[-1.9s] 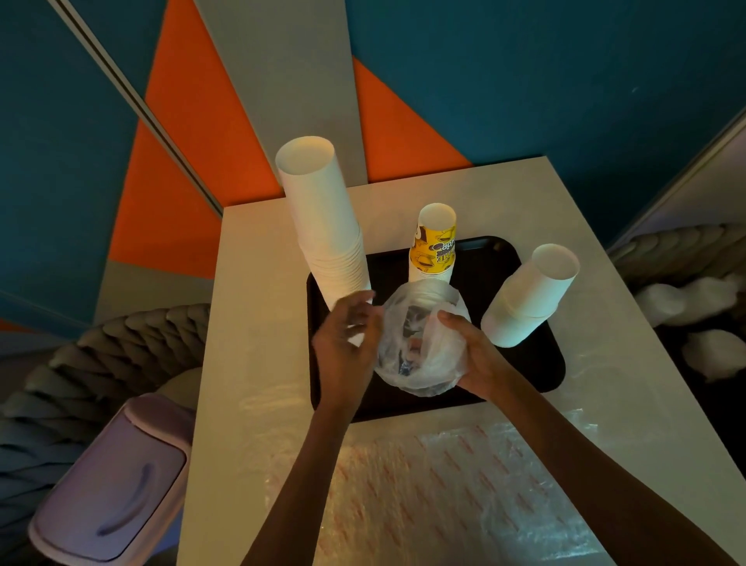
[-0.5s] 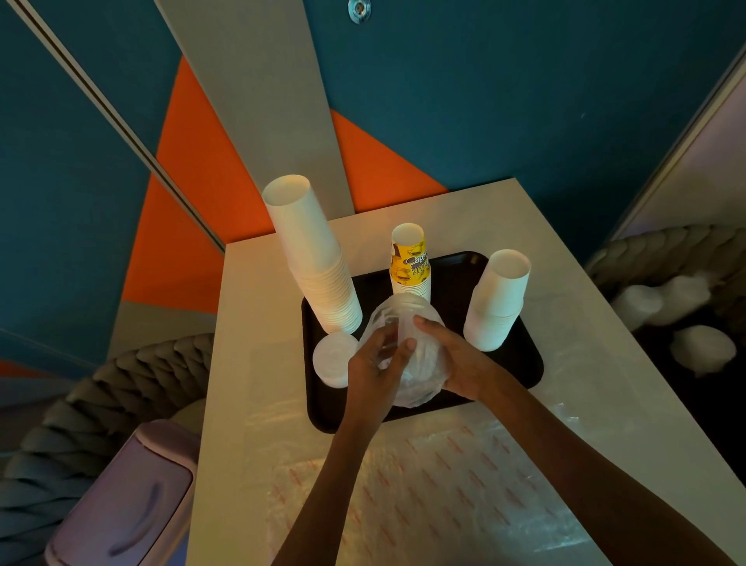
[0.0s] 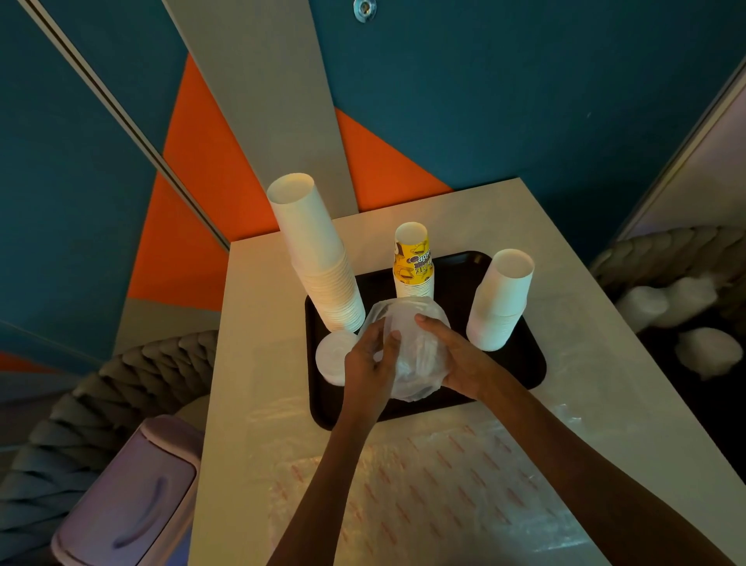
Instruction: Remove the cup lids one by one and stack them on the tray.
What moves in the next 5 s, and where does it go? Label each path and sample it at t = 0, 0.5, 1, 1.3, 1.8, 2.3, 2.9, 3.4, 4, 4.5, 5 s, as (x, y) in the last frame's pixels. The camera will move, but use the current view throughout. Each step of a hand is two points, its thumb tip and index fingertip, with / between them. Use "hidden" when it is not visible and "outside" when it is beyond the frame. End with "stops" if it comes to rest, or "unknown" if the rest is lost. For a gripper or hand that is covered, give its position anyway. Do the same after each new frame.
clear plastic bag: (408, 348) (412, 349) (414, 355) (412, 359) (412, 345) (409, 345) (414, 344) (413, 342) (422, 343) (446, 357) (455, 365)
white cup lid: (408, 333) (406, 334) (401, 338) (388, 338) (335, 347) (336, 351) (339, 346) (340, 346) (334, 350) stops
left hand: (391, 331)/(390, 318) (393, 331)/(381, 309) (401, 338)/(378, 317) (378, 335)/(360, 321) (320, 342)/(311, 338) (316, 345)/(304, 336) (367, 354)/(319, 328) (369, 354)/(321, 328) (378, 315)/(377, 302) (446, 333)/(431, 316) (448, 339)/(437, 325)
right hand: (414, 321)/(408, 327) (408, 327)/(412, 323) (413, 334)/(412, 338) (404, 331)/(409, 329) (418, 320)/(415, 317) (417, 319)/(410, 321) (420, 316)/(416, 320) (425, 317)/(414, 320) (418, 309)/(414, 321) (457, 319)/(441, 324) (469, 338)/(447, 332)

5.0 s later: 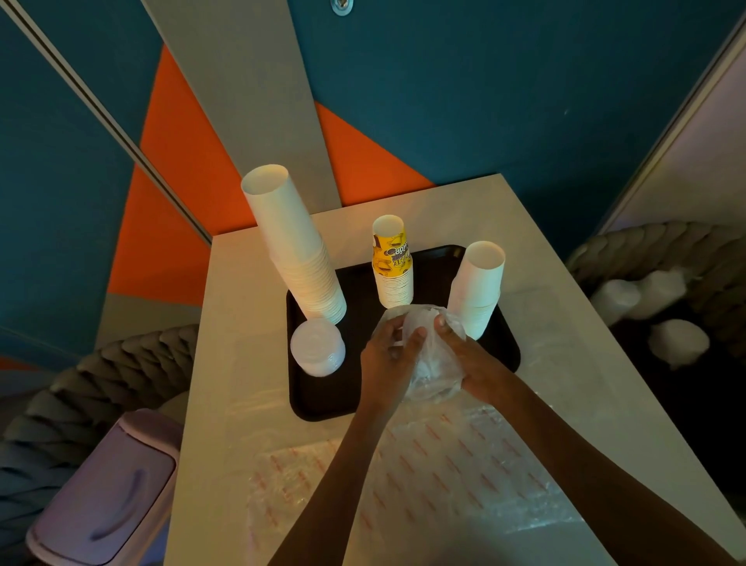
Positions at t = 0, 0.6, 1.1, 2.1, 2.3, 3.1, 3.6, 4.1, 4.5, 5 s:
clear plastic bag: (427, 354) (419, 355) (412, 356) (397, 340) (396, 340) (400, 338) (398, 339) (399, 337) (394, 339) (398, 350)
white cup lid: (425, 336) (413, 340) (395, 336) (312, 339) stops
left hand: (420, 328)/(411, 315) (407, 326)/(387, 314) (385, 328)/(367, 310) (298, 335)/(287, 333) (299, 338)/(286, 335) (346, 337)/(291, 316) (345, 344)/(296, 323) (346, 331)/(289, 312) (344, 321)/(351, 324) (400, 328)/(366, 334)
right hand: (437, 326)/(422, 322) (420, 322)/(413, 326) (424, 309)/(410, 323) (413, 301)/(405, 313) (410, 301)/(402, 314) (419, 302)/(411, 310) (415, 297)/(406, 310) (415, 297)/(409, 309) (433, 292)/(398, 307) (417, 306)/(412, 315)

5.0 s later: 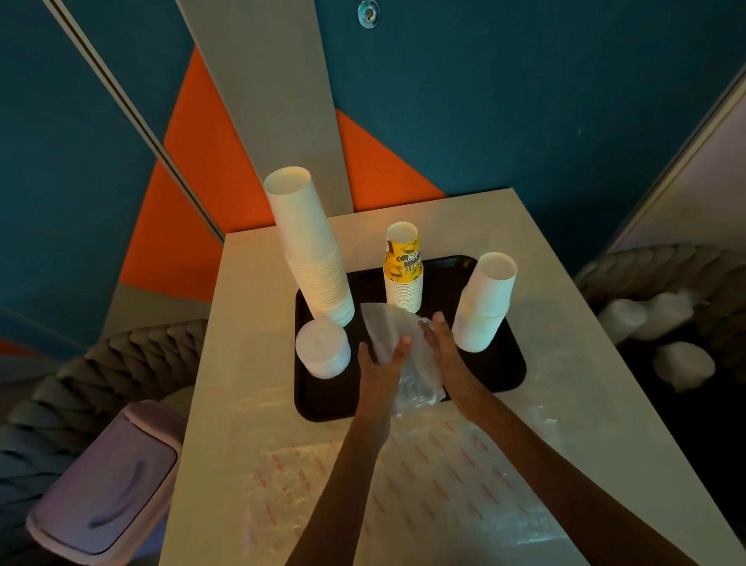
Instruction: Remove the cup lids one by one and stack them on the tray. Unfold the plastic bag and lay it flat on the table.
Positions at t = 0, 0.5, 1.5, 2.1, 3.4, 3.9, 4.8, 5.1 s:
clear plastic bag: (406, 355) (383, 364) (353, 385) (379, 385) (375, 398) (377, 405) (369, 405) (363, 404)
left hand: (411, 333)/(374, 338) (369, 359)/(368, 361) (339, 379)/(347, 380) (324, 393)/(332, 398) (324, 340)/(334, 347) (309, 342)/(319, 350) (278, 351)/(283, 351) (274, 356)/(275, 356)
right hand: (427, 312)/(421, 321) (442, 335)/(443, 323) (409, 350)/(399, 352) (440, 316)/(432, 313) (401, 366)/(397, 352) (417, 352)/(409, 350) (422, 332)/(404, 353) (421, 342)/(415, 348)

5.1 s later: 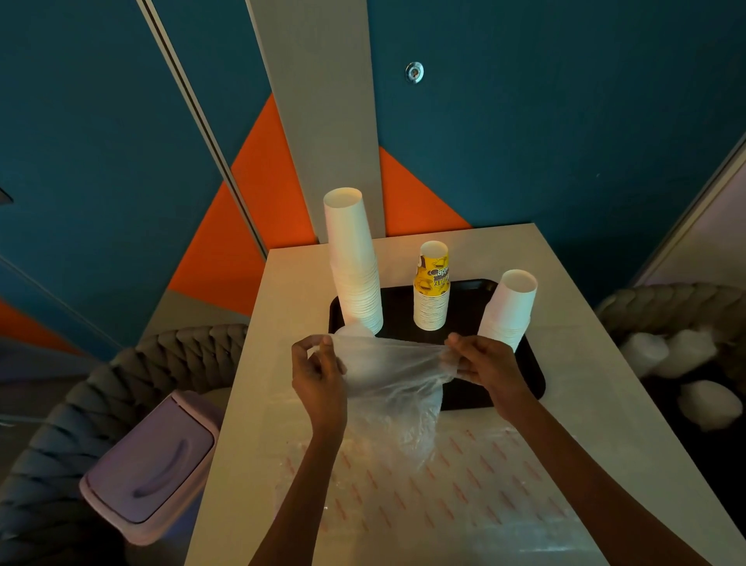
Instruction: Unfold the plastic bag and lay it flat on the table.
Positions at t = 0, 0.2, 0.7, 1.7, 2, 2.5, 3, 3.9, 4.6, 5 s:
clear plastic bag: (396, 387) (396, 384) (405, 390) (453, 393) (428, 388) (424, 388) (407, 382) (391, 380) (403, 401) (406, 446)
left hand: (323, 339)/(325, 337) (326, 341)/(329, 342) (334, 340)/(344, 345) (434, 351)/(429, 357) (388, 333)/(396, 339) (366, 313)/(372, 323) (341, 310)/(352, 319) (304, 328)/(315, 331) (321, 384)/(329, 386) (324, 412)/(331, 416)
right hand: (450, 338)/(445, 343) (458, 324)/(451, 330) (461, 335)/(458, 334) (445, 325)/(439, 321) (447, 363)/(440, 348) (453, 346)/(444, 343) (480, 326)/(477, 334) (469, 337)/(469, 338) (501, 345)/(466, 365) (468, 416)/(466, 418)

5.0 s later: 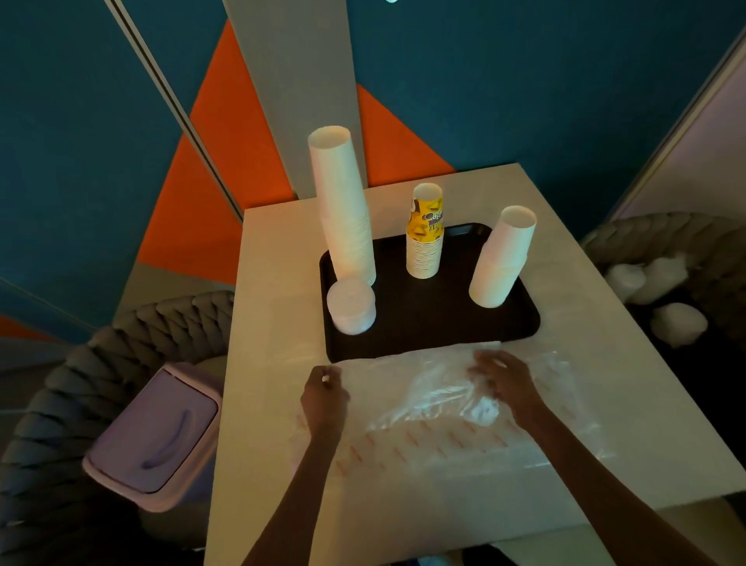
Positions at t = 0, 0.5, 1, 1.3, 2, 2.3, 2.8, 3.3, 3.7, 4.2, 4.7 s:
clear plastic bag: (416, 390) (426, 389) (433, 416) (433, 416) (436, 419) (438, 427) stops
left hand: (331, 367)/(337, 370) (339, 382)/(347, 401) (355, 431)/(367, 442) (366, 441)/(374, 452) (359, 432)/(357, 441) (365, 442)/(358, 449) (356, 441)/(343, 432) (390, 416)/(379, 394) (391, 409)/(376, 388) (390, 409)/(373, 381) (395, 407)/(374, 379)
right hand: (473, 356)/(472, 358) (483, 351)/(480, 348) (503, 398)/(500, 400) (504, 443)/(510, 434) (529, 431)/(529, 430) (540, 446)/(531, 451) (461, 414)/(454, 405) (402, 407)/(398, 394) (399, 410)/(394, 384) (410, 408)/(409, 380) (456, 396)/(466, 369)

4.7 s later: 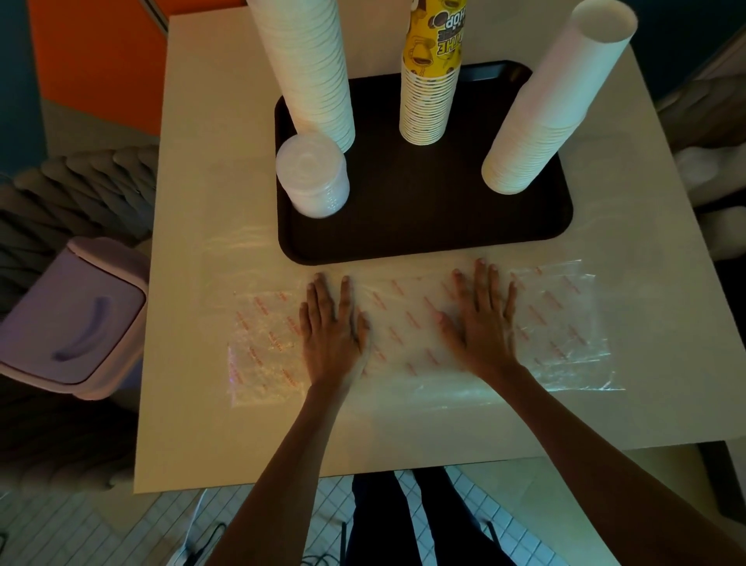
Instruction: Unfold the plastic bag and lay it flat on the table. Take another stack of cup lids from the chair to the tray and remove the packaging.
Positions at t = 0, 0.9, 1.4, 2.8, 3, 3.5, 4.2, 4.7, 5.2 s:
clear plastic bag: (410, 336) (408, 320) stops
wide wrapped stack of white lids: (725, 232) (725, 232) (725, 232) (725, 232) (725, 232) (725, 232) outside outside outside
left hand: (363, 311)/(341, 275) (369, 352)/(347, 320) (373, 353)/(348, 318) outside outside outside/(710, 206) outside/(724, 216) outside outside
right hand: (440, 304)/(460, 271) (387, 354)/(390, 317) (462, 335)/(470, 297) outside outside outside outside outside outside

